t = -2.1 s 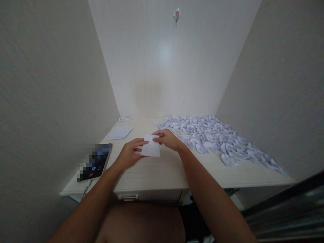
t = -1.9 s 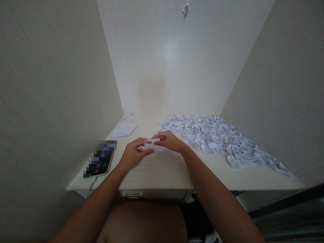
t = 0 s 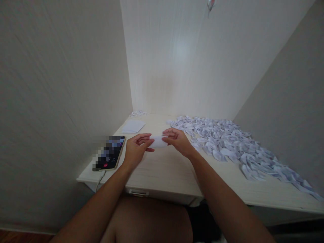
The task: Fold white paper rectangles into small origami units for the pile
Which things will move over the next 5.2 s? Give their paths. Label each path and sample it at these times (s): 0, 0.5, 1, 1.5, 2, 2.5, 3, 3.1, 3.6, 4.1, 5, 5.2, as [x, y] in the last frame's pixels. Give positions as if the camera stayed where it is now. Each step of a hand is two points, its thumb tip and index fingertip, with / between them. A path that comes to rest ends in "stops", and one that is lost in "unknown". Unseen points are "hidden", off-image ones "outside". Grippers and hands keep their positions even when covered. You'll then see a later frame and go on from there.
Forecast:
white paper sheet: [158, 141] [158, 143] [158, 144] [159, 147] [158, 148] [157, 146] [158, 142] [158, 142] [159, 142] [159, 143] [160, 139] [160, 140]
left hand: [154, 139]/[151, 135] [155, 140]/[152, 136] [155, 141]/[153, 136] [158, 143]/[155, 139] [158, 143]/[156, 140] [157, 142]/[154, 136] [158, 143]/[154, 138] [158, 143]/[155, 139] [161, 144]/[157, 139] [164, 147]/[160, 139] stops
right hand: [162, 139]/[163, 134] [160, 141]/[161, 139] [160, 142]/[162, 139] [159, 143]/[158, 145] [157, 144]/[158, 147] [158, 143]/[158, 147] [159, 139]/[159, 142] [159, 138]/[159, 142] [160, 138]/[160, 142] [159, 138]/[160, 141] [162, 134]/[162, 137] [162, 134]/[162, 138]

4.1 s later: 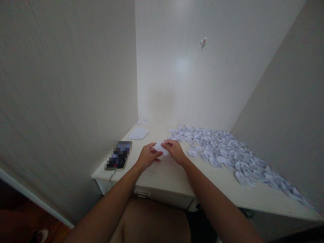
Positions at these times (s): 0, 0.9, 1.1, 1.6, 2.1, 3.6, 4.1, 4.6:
white paper sheet: [160, 148] [162, 145] [162, 146] [161, 146] [162, 147] [164, 146] [163, 145] [163, 142]
left hand: [165, 152]/[161, 145] [166, 153]/[160, 146] [166, 154]/[159, 146] [160, 146]/[158, 147] [159, 145]/[157, 145] [161, 149]/[162, 147] [160, 148]/[161, 147] [159, 146]/[159, 146]
right hand: [161, 144]/[162, 147] [163, 140]/[163, 143] [163, 141]/[163, 144] [164, 142]/[163, 145] [164, 143]/[164, 147] [166, 142]/[167, 145] [165, 142]/[165, 144] [167, 140]/[165, 138]

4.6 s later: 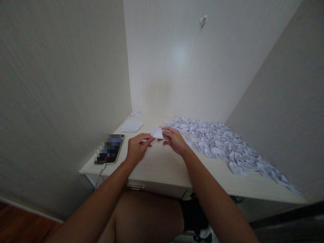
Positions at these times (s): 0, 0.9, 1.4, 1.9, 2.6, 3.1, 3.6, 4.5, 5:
white paper sheet: [157, 134] [154, 134] [154, 134] [154, 135] [153, 136] [153, 137] stops
left hand: [154, 139]/[154, 138] [153, 136]/[149, 132] [152, 134]/[149, 130] [152, 134]/[149, 131] [152, 134]/[150, 133] [153, 134]/[152, 136] [154, 137]/[153, 139] [154, 138]/[153, 142] [156, 141]/[155, 144]
right hand: [162, 132]/[160, 130] [156, 133]/[158, 138] [155, 133]/[159, 135] [155, 134]/[157, 132] [155, 134]/[157, 137] [153, 135]/[156, 137] [153, 138]/[156, 142] stops

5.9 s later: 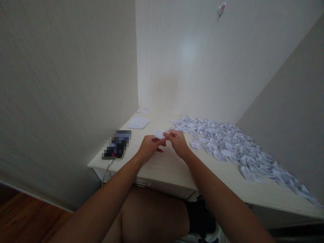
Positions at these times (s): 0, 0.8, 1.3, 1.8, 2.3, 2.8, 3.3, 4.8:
white paper sheet: [160, 135] [158, 132] [158, 133] [160, 135] [160, 139] [160, 146] [156, 151] [157, 152]
left hand: [167, 139]/[166, 141] [159, 130]/[160, 129] [161, 133]/[160, 130] [161, 134]/[161, 131] [158, 135]/[158, 134] [155, 142]/[158, 141] [154, 145]/[153, 142] [153, 149]/[157, 151]
right hand: [163, 132]/[164, 138] [162, 136]/[160, 134] [160, 136]/[160, 132] [163, 134]/[162, 131] [164, 135]/[164, 135] [164, 145]/[161, 141] [160, 151]/[157, 148] [160, 151]/[157, 149]

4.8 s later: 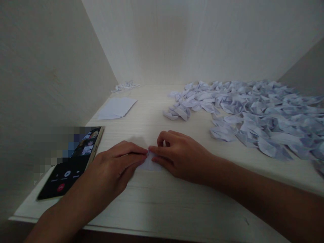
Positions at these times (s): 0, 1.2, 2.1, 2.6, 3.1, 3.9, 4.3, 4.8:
white paper sheet: [150, 161] [150, 162] [146, 162] [159, 162] [161, 160] [165, 167] stops
left hand: [140, 160]/[150, 159] [144, 160]/[153, 159] [133, 180]/[142, 163] [156, 174]/[157, 154] [161, 182]/[161, 163] [159, 183]/[165, 174] [155, 179]/[162, 170] [153, 177]/[161, 168]
right hand: [153, 158]/[150, 152] [154, 157]/[149, 153] [154, 155]/[149, 150] [160, 151]/[152, 152] [161, 158]/[161, 147] [166, 167]/[164, 157] [163, 158]/[160, 150] [162, 150]/[166, 152]

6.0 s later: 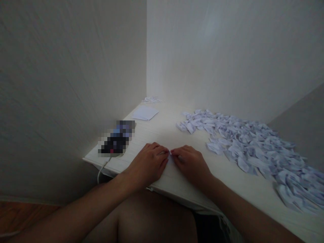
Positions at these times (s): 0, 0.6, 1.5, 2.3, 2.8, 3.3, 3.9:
left hand: [168, 158]/[171, 157] [168, 159]/[171, 157] [168, 159]/[171, 155] [167, 159]/[169, 156] [168, 160]/[169, 162] [170, 164]/[170, 160] [168, 166]/[172, 158]
right hand: [176, 155]/[171, 155] [175, 159]/[169, 158] [174, 152]/[171, 149] [176, 161]/[170, 163] [175, 160]/[170, 164] [174, 161]/[169, 159] [181, 180]/[177, 160]

